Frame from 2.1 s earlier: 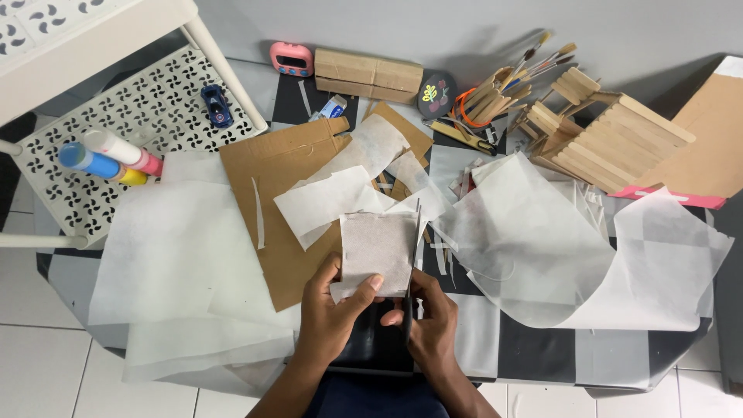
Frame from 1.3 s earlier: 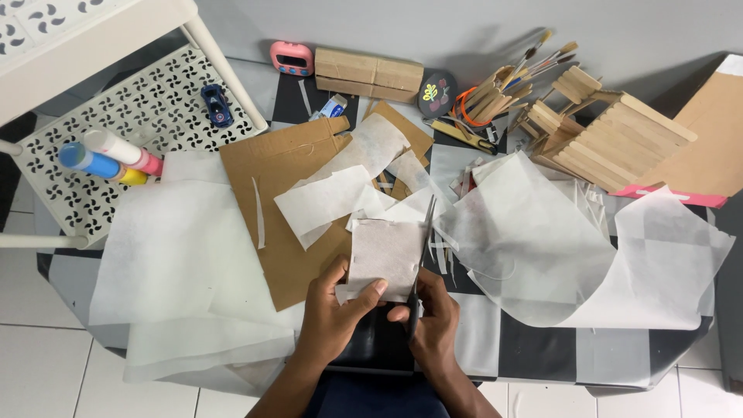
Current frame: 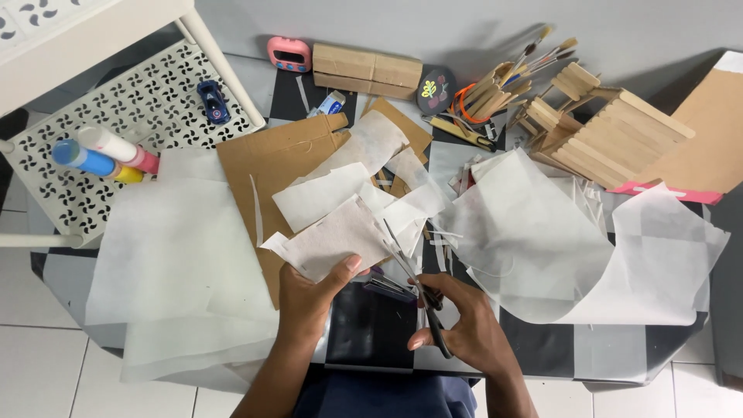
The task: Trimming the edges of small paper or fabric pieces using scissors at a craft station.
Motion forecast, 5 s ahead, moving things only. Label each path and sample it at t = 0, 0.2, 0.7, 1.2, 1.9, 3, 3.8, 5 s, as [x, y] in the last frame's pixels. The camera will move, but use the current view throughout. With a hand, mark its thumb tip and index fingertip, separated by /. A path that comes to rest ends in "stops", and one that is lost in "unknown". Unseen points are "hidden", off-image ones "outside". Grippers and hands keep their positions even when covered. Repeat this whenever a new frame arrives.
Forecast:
small cardboard panel covered in white fabric: [334, 244] [338, 249] [338, 248] [344, 250] [368, 265] [372, 252] [325, 238] [336, 241]
black-handled scissors: [419, 290] [416, 290] [417, 286] [417, 281] [454, 259] [458, 250] [405, 288] [404, 274]
left hand: [355, 260]/[347, 242] [361, 267]/[351, 241] [361, 267]/[354, 250] [366, 270]/[356, 247] [376, 285]/[375, 260] [391, 289]/[379, 259] [358, 266]/[352, 262] [364, 270]/[357, 268]
right hand: [401, 343]/[413, 285] [399, 342]/[410, 283] [397, 338]/[414, 282] [396, 329]/[420, 277] [424, 305]/[439, 252] [412, 271]/[426, 251] [389, 329]/[403, 270] [392, 307]/[411, 272]

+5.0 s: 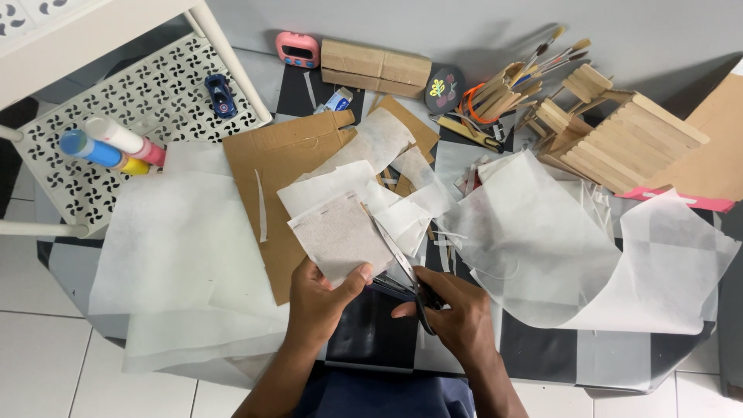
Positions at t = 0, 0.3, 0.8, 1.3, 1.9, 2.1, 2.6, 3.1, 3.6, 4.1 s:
small cardboard panel covered in white fabric: [340, 238] [349, 241] [375, 259] [374, 260] [391, 262] [378, 256] [345, 240] stops
black-handled scissors: [407, 274] [423, 269] [416, 270] [414, 267] [464, 246] [442, 253] [423, 281] stops
left hand: [368, 269]/[360, 267] [369, 272]/[360, 262] [389, 288]/[383, 279] [387, 287]/[383, 273] [375, 284]/[377, 271] [376, 271]/[372, 252] [348, 255]/[342, 239] stops
right hand: [394, 306]/[415, 272] [399, 317]/[412, 262] [389, 315]/[412, 265] [386, 306]/[409, 267] [421, 269]/[434, 250] [407, 282]/[417, 257] [404, 327]/[417, 278] [404, 328]/[418, 272] [403, 324]/[417, 279] [404, 321]/[419, 274]

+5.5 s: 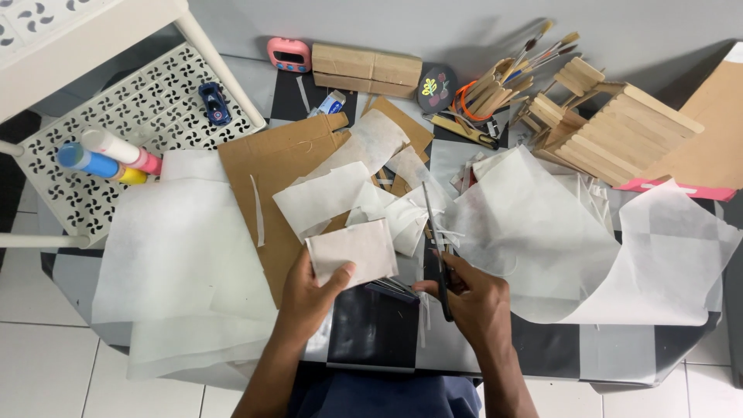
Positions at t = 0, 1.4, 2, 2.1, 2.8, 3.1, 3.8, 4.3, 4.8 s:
small cardboard panel covered in white fabric: [352, 254] [397, 260] [413, 251] [394, 259] [330, 229] [338, 222] [316, 252] [300, 272] [305, 269]
black-handled scissors: [438, 255] [459, 272] stops
long white fabric sheet: [579, 254] [579, 254] [579, 254] [579, 254] [599, 253] [602, 260] [460, 249] [365, 229] [367, 233]
rectangular white fabric scrap: [322, 196] [322, 196] [348, 173] [343, 171] [343, 171] [343, 171] [343, 171] hidden hidden
left hand: [351, 266]/[339, 244] [329, 254]/[320, 231] [350, 250]/[346, 194] [394, 263]/[377, 245] [322, 230]/[313, 232] [335, 212]/[323, 233] [386, 321]/[386, 311] [295, 258]/[308, 249] [299, 252]/[305, 240]
right hand: [415, 289]/[438, 253] [410, 274]/[416, 272] [428, 272]/[433, 264] [415, 280]/[421, 264] [592, 297]/[592, 279] [613, 289]/[615, 283] [418, 304]/[418, 299] [417, 219]/[412, 206] [388, 220]/[388, 188]

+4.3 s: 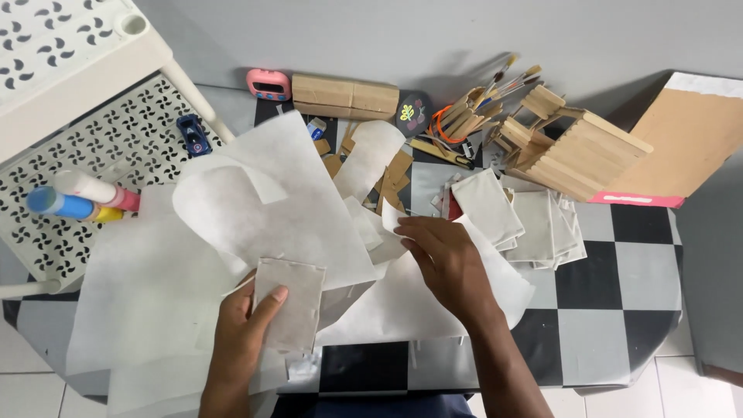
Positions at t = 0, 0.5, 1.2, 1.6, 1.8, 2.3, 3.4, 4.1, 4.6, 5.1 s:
small cardboard panel covered in white fabric: [289, 304] [294, 300] [304, 295] [319, 291] [320, 289] [288, 289] [188, 266] [353, 264] [403, 272] [405, 231]
long white fabric sheet: [354, 261] [354, 262] [364, 274] [364, 274] [379, 278] [386, 274] [452, 239] [453, 228] [451, 229] [461, 249]
white fabric-covered rectangular panel: [488, 207] [488, 207] [472, 210] [504, 205] [504, 205] [504, 205] hidden hidden hidden hidden
left hand: [284, 290]/[296, 279] [287, 283]/[292, 270] [298, 282]/[305, 273] [315, 283]/[316, 289] [316, 282]/[316, 291] [281, 287]/[275, 270] [169, 268]/[177, 246] [333, 265]/[339, 247] [313, 244]/[307, 224] [324, 333]/[329, 312]
right hand: [403, 244]/[398, 232] [374, 244]/[372, 213] [512, 194]/[499, 191] [482, 285]/[514, 259] [481, 301]/[502, 275] [578, 303]/[591, 287] [621, 287]/[671, 271] [438, 297]/[449, 257] [404, 289]/[407, 270] [433, 249]/[427, 270]

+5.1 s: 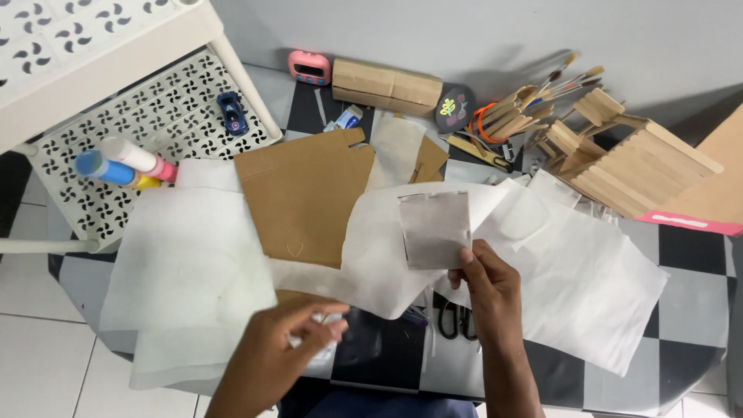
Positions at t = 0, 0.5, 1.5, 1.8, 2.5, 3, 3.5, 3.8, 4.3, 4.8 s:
small cardboard panel covered in white fabric: [435, 230] [435, 241] [375, 236] [388, 255] [394, 263] [390, 259] [389, 257] stops
long white fabric sheet: [493, 255] [507, 253] [498, 244] [502, 258] [522, 265] [529, 261] [529, 262] [536, 259] [496, 280] [497, 283]
left hand: [344, 325]/[349, 304] [368, 212]/[347, 165] [360, 237]/[367, 216] [369, 257]/[373, 257] [374, 278]/[384, 247] [370, 276]/[381, 240] [374, 266]/[388, 236] [374, 262]/[386, 231] [370, 259]/[381, 226] [371, 261]/[382, 225]
right hand: [463, 251]/[454, 273] [443, 268]/[445, 263] [418, 243]/[403, 229] [408, 247]/[408, 217] [414, 249]/[423, 229] [409, 246]/[421, 229] [408, 242]/[421, 227] [407, 235]/[418, 221] [415, 234]/[415, 213] [414, 234]/[415, 213]

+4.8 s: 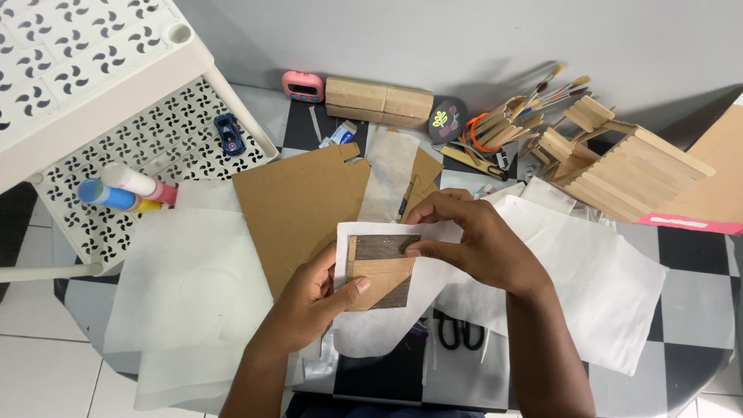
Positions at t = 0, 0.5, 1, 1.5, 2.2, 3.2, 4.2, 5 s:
small cardboard panel covered in white fabric: [381, 272] [383, 275] [389, 279] [373, 261] [349, 313] [266, 325] [341, 257] [349, 253]
long white fabric sheet: [493, 296] [496, 298] [492, 299] [484, 263] [472, 274] [440, 170] [389, 170] [390, 192]
left hand: [367, 279]/[378, 241] [373, 278]/[377, 228] [385, 285]/[405, 247] [370, 270]/[385, 233] [348, 323]/[361, 272] [266, 333]/[268, 310] [343, 261]/[330, 239] [352, 257]/[339, 236]
right hand: [408, 250]/[409, 230] [417, 253]/[409, 230] [416, 253]/[409, 232] [430, 256]/[446, 217] [507, 362]/[419, 302] [487, 177]/[501, 121] [491, 93]/[488, 76] [495, 148]/[499, 132]

